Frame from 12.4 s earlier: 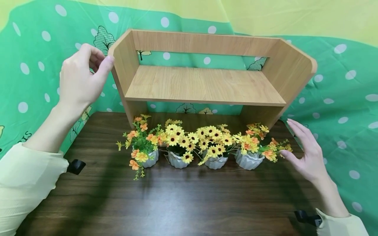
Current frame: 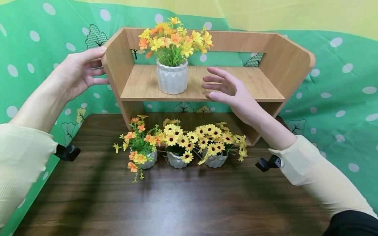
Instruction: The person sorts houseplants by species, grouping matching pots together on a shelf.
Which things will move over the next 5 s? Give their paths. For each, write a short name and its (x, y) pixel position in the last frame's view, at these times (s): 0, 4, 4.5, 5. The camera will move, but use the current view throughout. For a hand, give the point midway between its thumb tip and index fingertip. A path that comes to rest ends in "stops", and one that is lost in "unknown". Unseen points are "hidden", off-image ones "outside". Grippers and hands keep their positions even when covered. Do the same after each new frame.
right hand: (215, 79) (155, 155) stops

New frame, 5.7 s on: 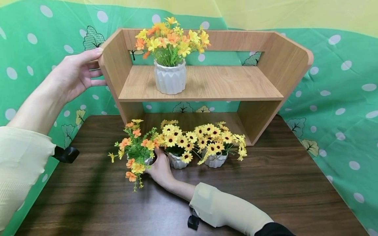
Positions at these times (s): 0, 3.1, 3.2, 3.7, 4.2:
white pot of orange and yellow flowers with long sprigs: (139, 153) (227, 98) (229, 96) (239, 78) (239, 66)
right hand: (150, 158) (233, 98) (233, 98) (243, 85) (244, 72)

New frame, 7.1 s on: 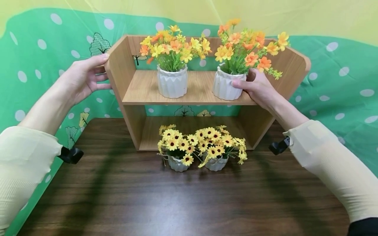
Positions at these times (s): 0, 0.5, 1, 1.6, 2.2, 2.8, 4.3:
right hand: (238, 73) (239, 73) (248, 75) (263, 88) (258, 102) (236, 118) (203, 168)

